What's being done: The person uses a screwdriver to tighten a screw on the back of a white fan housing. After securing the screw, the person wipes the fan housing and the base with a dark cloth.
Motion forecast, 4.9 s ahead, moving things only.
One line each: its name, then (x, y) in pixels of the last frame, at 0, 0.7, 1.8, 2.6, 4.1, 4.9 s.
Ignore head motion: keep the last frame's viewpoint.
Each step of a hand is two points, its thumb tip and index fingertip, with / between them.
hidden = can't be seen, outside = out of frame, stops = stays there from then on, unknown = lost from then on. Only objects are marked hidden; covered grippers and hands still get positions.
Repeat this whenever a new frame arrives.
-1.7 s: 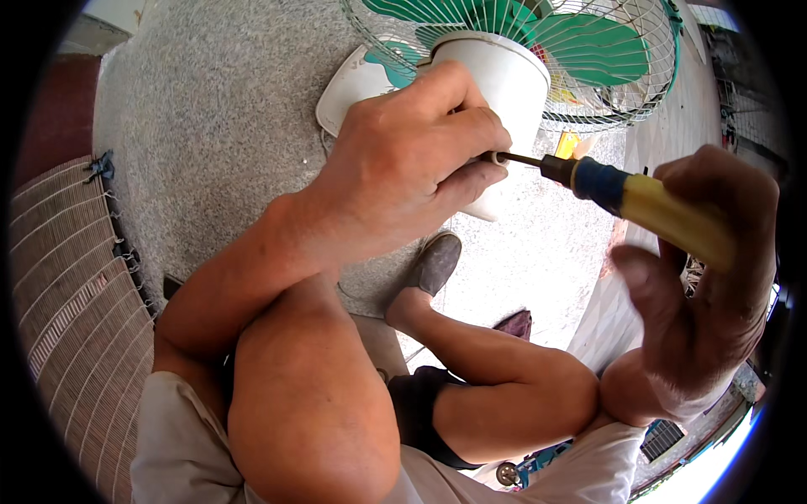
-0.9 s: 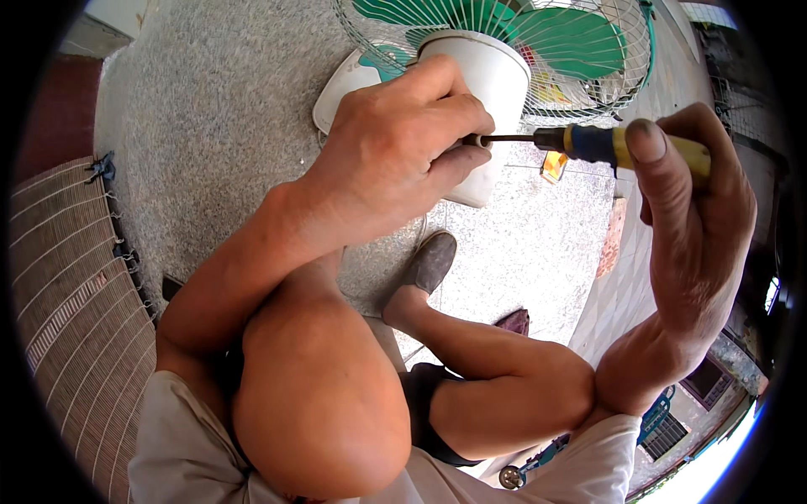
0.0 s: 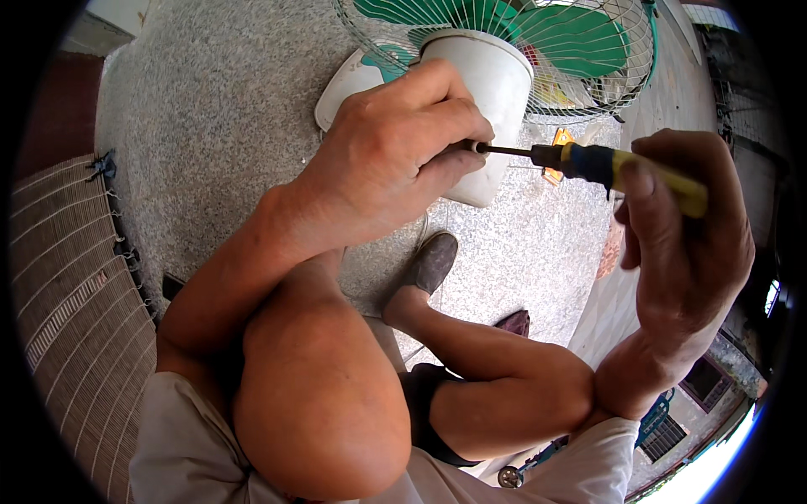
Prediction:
small yellow and blue screwdriver: (598, 164) (595, 190) (614, 231) (614, 269) (620, 261) (666, 434)
left hand: (461, 158)/(482, 139) (457, 156)/(478, 137) (463, 156)/(482, 137) (458, 149)/(477, 131) (457, 150)/(475, 132) (465, 142)/(485, 119)
right hand: (636, 162)/(644, 140) (618, 170)/(645, 145) (619, 196)/(636, 201) (603, 187)/(630, 180) (600, 179)/(619, 172) (693, 236)/(667, 243)

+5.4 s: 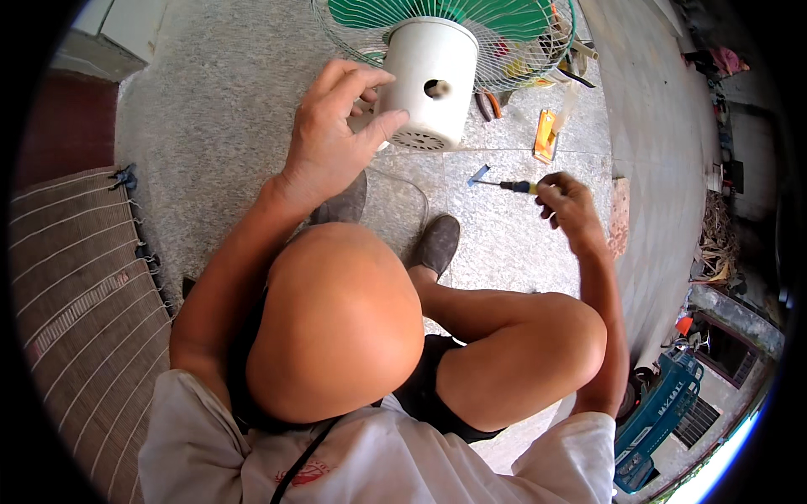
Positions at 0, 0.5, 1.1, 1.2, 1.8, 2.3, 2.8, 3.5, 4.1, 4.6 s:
small yellow and blue screwdriver: (520, 186) (462, 217) stops
left hand: (402, 120)/(389, 79) (424, 143)/(371, 62) (424, 156)/(390, 59) (425, 156)/(391, 58) (420, 155)/(392, 60) (448, 143)/(395, 53) (444, 147)/(390, 52) stops
right hand: (540, 185)/(538, 187) (490, 185)/(496, 173) (453, 102)/(447, 83) (450, 104)/(443, 85) (455, 106)/(457, 96) (451, 111)/(449, 96) (453, 110)/(434, 88) (444, 108)/(441, 85) (451, 113)/(445, 89) (460, 106)/(462, 81)

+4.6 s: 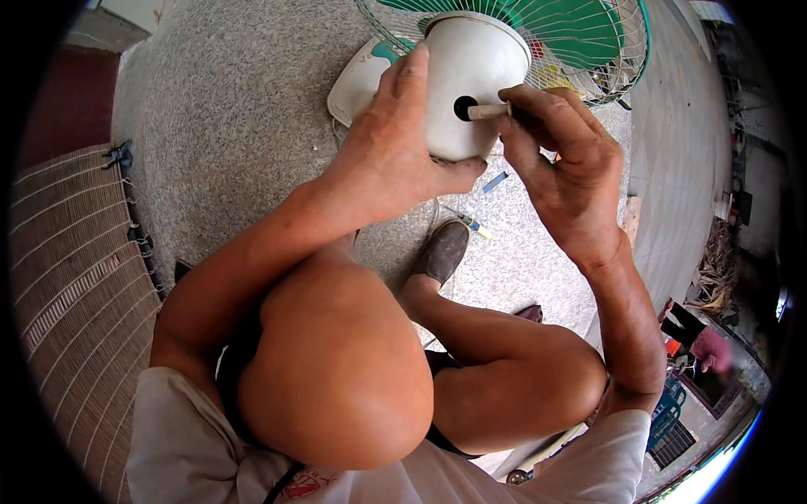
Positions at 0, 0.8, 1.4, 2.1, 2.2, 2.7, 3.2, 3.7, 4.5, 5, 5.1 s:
white table fan with green blades: (479, 38) (504, 51) (540, 96) (552, 99) (551, 94) (543, 84) (542, 80) (540, 78) (534, 67) (521, 56) (525, 57)
small cream plastic fan knob: (489, 111) (530, 142) (540, 190) (543, 162) (539, 148) (526, 132) (516, 125) (508, 126) (505, 114) (493, 109) (497, 113)
left hand: (467, 160)/(427, 46) (442, 175)/(445, 49) (455, 203)/(500, 82) (460, 183)/(507, 77) (463, 180)/(506, 75) (467, 172)/(508, 66) (468, 171)/(504, 65) (467, 170)/(502, 65) (468, 164)/(492, 59) (464, 157)/(481, 48) (466, 158)/(483, 51)
right hand: (501, 125)/(508, 95) (542, 143)/(514, 126) (547, 192)/(543, 168) (555, 176)/(555, 150) (553, 165)/(558, 135) (534, 147)/(549, 131) (522, 144)/(531, 128) (517, 148)/(520, 129) (517, 142)/(511, 114) (513, 124)/(501, 97) (512, 128)/(502, 99)

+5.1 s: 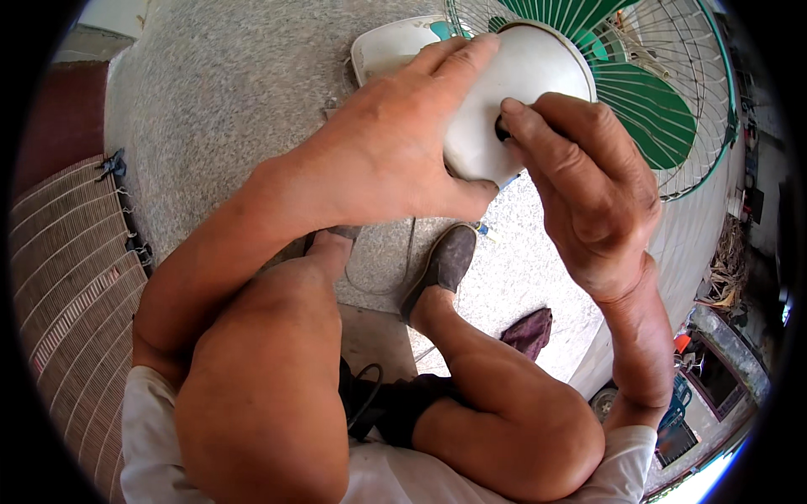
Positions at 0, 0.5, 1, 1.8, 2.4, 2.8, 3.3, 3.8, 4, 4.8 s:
white table fan with green blades: (542, 49) (539, 38) (540, 36) (538, 45) (537, 41) (536, 27) (544, 22) (542, 25) (533, 35) (465, 62)
small cream plastic fan knob: (506, 125) (503, 101) (497, 97) (493, 111) (490, 104) (485, 84) (469, 38) (442, 2) (435, 2) outside
left hand: (467, 175)/(488, 40) (463, 153)/(482, 23) (468, 156)/(480, 23) (465, 166)/(479, 36) (467, 146)/(468, 35) (454, 97)/(468, 58) (461, 50)/(460, 30) (443, 13)/outside (432, 13)/outside outside
right hand: (525, 142)/(512, 109) (519, 131)/(506, 81) (512, 121)/(499, 79) (505, 129)/(502, 93) (511, 126)/(489, 76) (514, 113)/(489, 58) (548, 122)/(543, 80) (549, 157)/(536, 135) (546, 172)/(536, 159) (617, 110)/(608, 76)

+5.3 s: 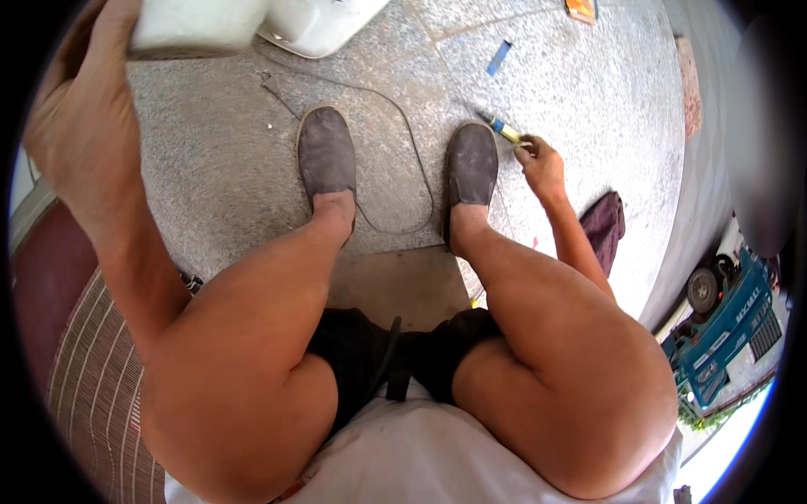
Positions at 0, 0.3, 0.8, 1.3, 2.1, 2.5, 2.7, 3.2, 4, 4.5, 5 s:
white table fan with green blades: (246, 18) outside outside outside outside outside outside outside (534, 96) (513, 45) (522, 60)
small cream plastic fan knob: hidden hidden hidden hidden hidden hidden hidden hidden (328, 44) (324, 15) (319, 65)
long yellow and black screwdriver: hidden hidden (480, 282) (502, 276) hidden hidden hidden outside (664, 277) (680, 330) (467, 367)
right hand: (517, 148)/(521, 141) (504, 240)/(508, 238) (481, 279)/(486, 283) (498, 277)/(498, 274) unknown

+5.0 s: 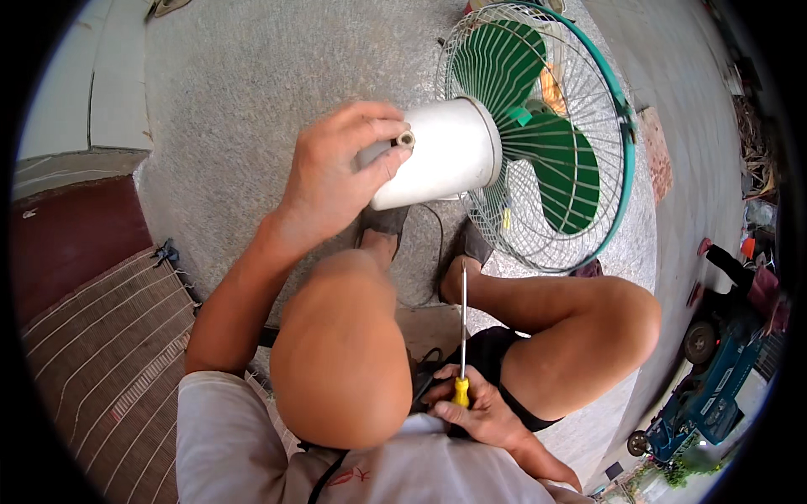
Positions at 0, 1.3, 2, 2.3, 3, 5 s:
long yellow and black screwdriver: (463, 365) (630, 209) (596, 160) (588, 148) (586, 144) (536, 130)
left hand: (395, 155)/(403, 131) (395, 159)/(401, 132) (400, 161)/(407, 131) (402, 160)/(407, 129) (403, 158)/(409, 130) (410, 147)/(413, 123)
right hand: (437, 407)/(436, 378) (673, 321)/(717, 248) (681, 237)/(712, 150) (715, 211)/(733, 131) (485, 296)/(478, 305) (661, 174)/(658, 66)

